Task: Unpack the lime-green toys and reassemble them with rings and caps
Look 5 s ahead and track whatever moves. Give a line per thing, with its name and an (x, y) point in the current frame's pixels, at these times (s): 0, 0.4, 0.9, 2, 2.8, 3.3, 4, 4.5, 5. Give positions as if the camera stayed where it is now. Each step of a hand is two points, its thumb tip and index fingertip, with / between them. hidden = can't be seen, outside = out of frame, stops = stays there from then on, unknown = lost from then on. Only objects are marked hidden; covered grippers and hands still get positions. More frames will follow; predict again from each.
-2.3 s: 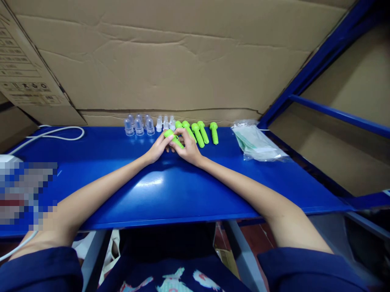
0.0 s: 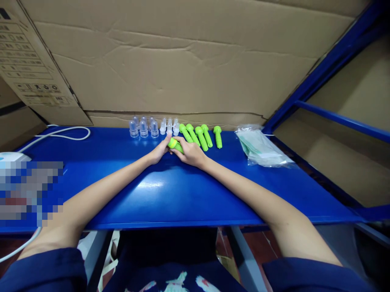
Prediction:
left hand: (171, 131)/(178, 148) (175, 133)/(181, 144) (175, 134)/(179, 145) (178, 137)/(177, 153) (177, 137)/(176, 153) (177, 136)/(177, 152) (178, 136)/(178, 150) (178, 136)/(173, 140) (178, 137)/(173, 140)
right hand: (172, 150)/(171, 138) (169, 152)/(171, 137) (169, 149)/(171, 139) (175, 150)/(175, 145) (176, 149)/(175, 144) (176, 149)/(174, 142) stops

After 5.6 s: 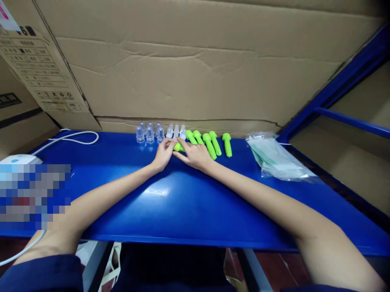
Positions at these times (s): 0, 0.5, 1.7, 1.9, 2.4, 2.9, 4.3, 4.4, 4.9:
left hand: (178, 138)/(176, 143) (170, 138)/(170, 142) (174, 141)/(172, 145) (174, 141)/(173, 144) (174, 141)/(173, 145) (175, 140)/(173, 144) (170, 134)/(172, 129) (171, 134)/(172, 130) (172, 128)/(170, 126)

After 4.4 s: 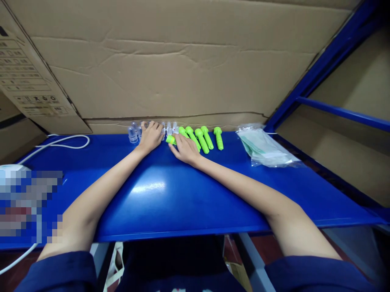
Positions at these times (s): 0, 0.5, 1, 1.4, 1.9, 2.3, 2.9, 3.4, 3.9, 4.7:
lime-green toy handle: (173, 141) (173, 141) (176, 139) (177, 137) (178, 138) (177, 139) (177, 141) (176, 145) (178, 143) (221, 134)
white light insert: (163, 132) (164, 129) (168, 129) (168, 129) (168, 131) (166, 131) (168, 133) (167, 133) (169, 133) (220, 111)
left hand: (163, 133)/(164, 129) (164, 127)/(162, 124) (165, 121)/(162, 122) (166, 123)/(164, 124) (166, 126)/(166, 128) (173, 132)/(170, 133) (175, 139)/(174, 130) (176, 140)/(172, 132) (176, 141)/(174, 129) (173, 148)/(174, 146)
right hand: (169, 144)/(172, 136) (170, 144)/(172, 136) (171, 140)/(174, 133) (172, 139)/(176, 132) (172, 139)/(177, 132) (172, 141)/(175, 133) (172, 143)/(173, 131) (171, 145)/(172, 139) (173, 143)/(172, 137) (215, 115)/(220, 114)

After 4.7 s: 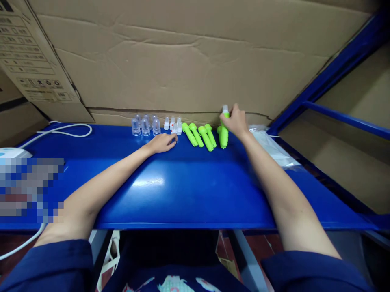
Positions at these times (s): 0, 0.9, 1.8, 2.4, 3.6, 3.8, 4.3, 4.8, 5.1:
lime-green toy handle: (224, 132) (237, 141) (238, 143) (238, 143) (240, 148) stops
white light insert: (225, 109) (229, 121) (228, 124) (226, 128) hidden hidden hidden hidden hidden
left hand: (175, 143)/(176, 142) (174, 142)/(176, 141) (174, 142)/(176, 141) (174, 142)/(176, 141) (171, 138)/(175, 124) (170, 137)/(175, 124) (172, 135)/(174, 132) (172, 138)/(174, 133) (171, 134)/(172, 132)
right hand: (220, 112)/(225, 112) (227, 123)/(230, 122) (226, 125)/(229, 126) (229, 123)/(229, 130) (217, 127)/(217, 126) (217, 126)/(217, 126) (216, 127)/(216, 126) (212, 129)/(215, 125) (210, 130)/(216, 125)

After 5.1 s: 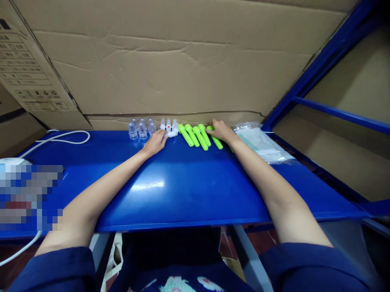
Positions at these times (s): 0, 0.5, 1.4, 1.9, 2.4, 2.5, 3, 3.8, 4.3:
lime-green toy handle: (215, 139) (212, 126) (186, 136) (183, 134) (182, 136) stops
right hand: (206, 130)/(211, 125) (203, 117)/(206, 110) (179, 140)/(177, 129) (179, 140)/(174, 132) (179, 141)/(174, 134) (179, 141)/(173, 135) (180, 140)/(172, 135) stops

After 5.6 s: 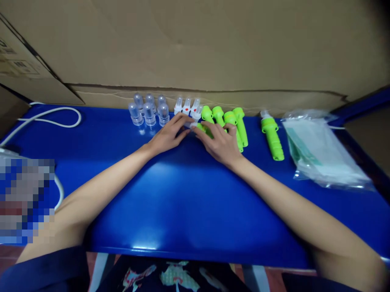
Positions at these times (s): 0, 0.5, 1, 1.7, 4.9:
left hand: (191, 131)/(196, 123) (191, 132)/(198, 123) (188, 131)/(195, 125) (184, 132)/(192, 126) (198, 120)/(212, 70)

